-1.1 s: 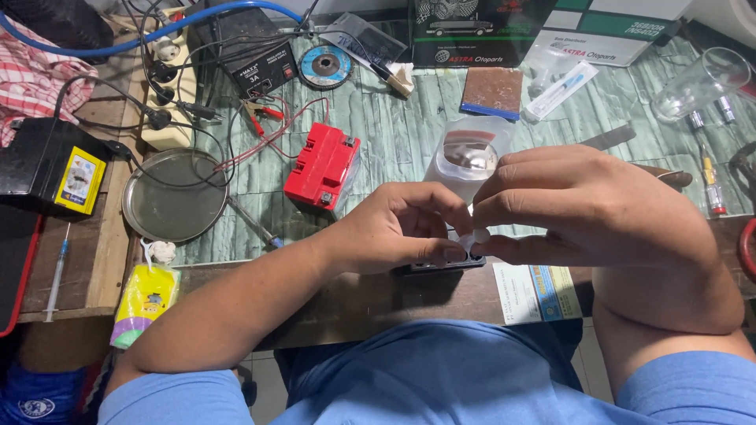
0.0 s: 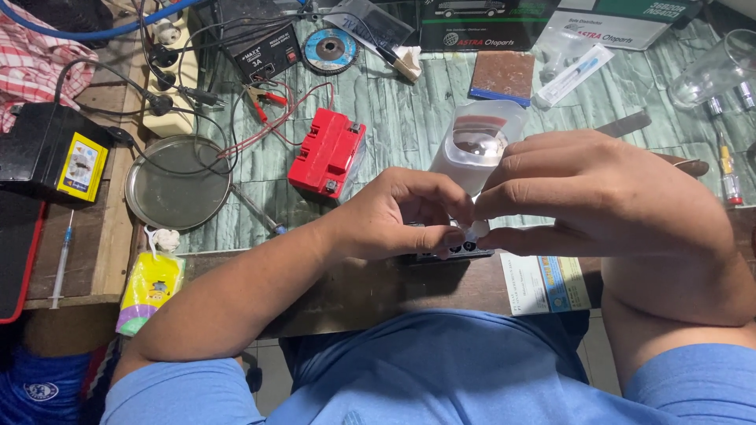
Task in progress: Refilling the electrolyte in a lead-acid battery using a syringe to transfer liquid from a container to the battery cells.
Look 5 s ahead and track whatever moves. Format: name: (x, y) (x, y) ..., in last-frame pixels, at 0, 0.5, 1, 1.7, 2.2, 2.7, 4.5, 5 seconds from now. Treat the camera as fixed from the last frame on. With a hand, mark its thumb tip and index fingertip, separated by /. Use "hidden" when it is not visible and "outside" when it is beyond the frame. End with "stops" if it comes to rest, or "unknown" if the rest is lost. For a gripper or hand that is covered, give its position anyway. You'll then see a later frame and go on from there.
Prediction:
left hand: (460, 241)/(468, 223) (459, 247)/(467, 233) (463, 249)/(475, 235) (455, 243)/(462, 228) (458, 241)/(462, 232) (458, 239)/(459, 235) stops
right hand: (486, 246)/(476, 218) (495, 246)/(466, 225) (491, 257)/(464, 229) (483, 247)/(461, 223) (477, 248)/(463, 223) (473, 242)/(464, 223) (618, 49)/(607, 30) unknown

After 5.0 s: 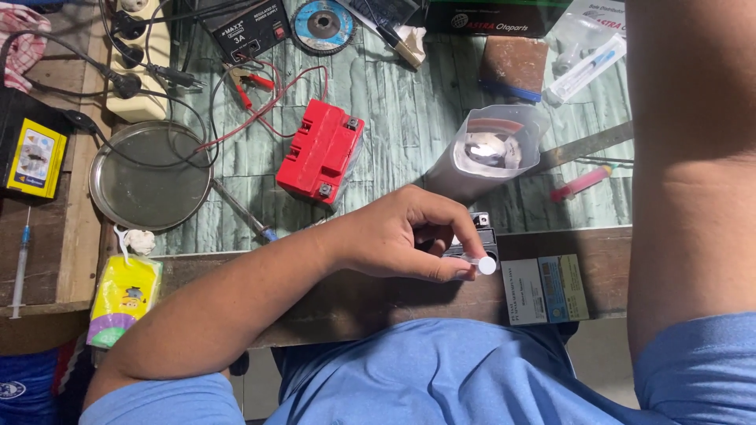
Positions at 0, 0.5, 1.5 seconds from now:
small clear syringe with white plunger: (484, 264) (488, 260) (474, 251)
left hand: (467, 274)/(481, 263) (475, 271)/(479, 259) (471, 261)/(471, 251)

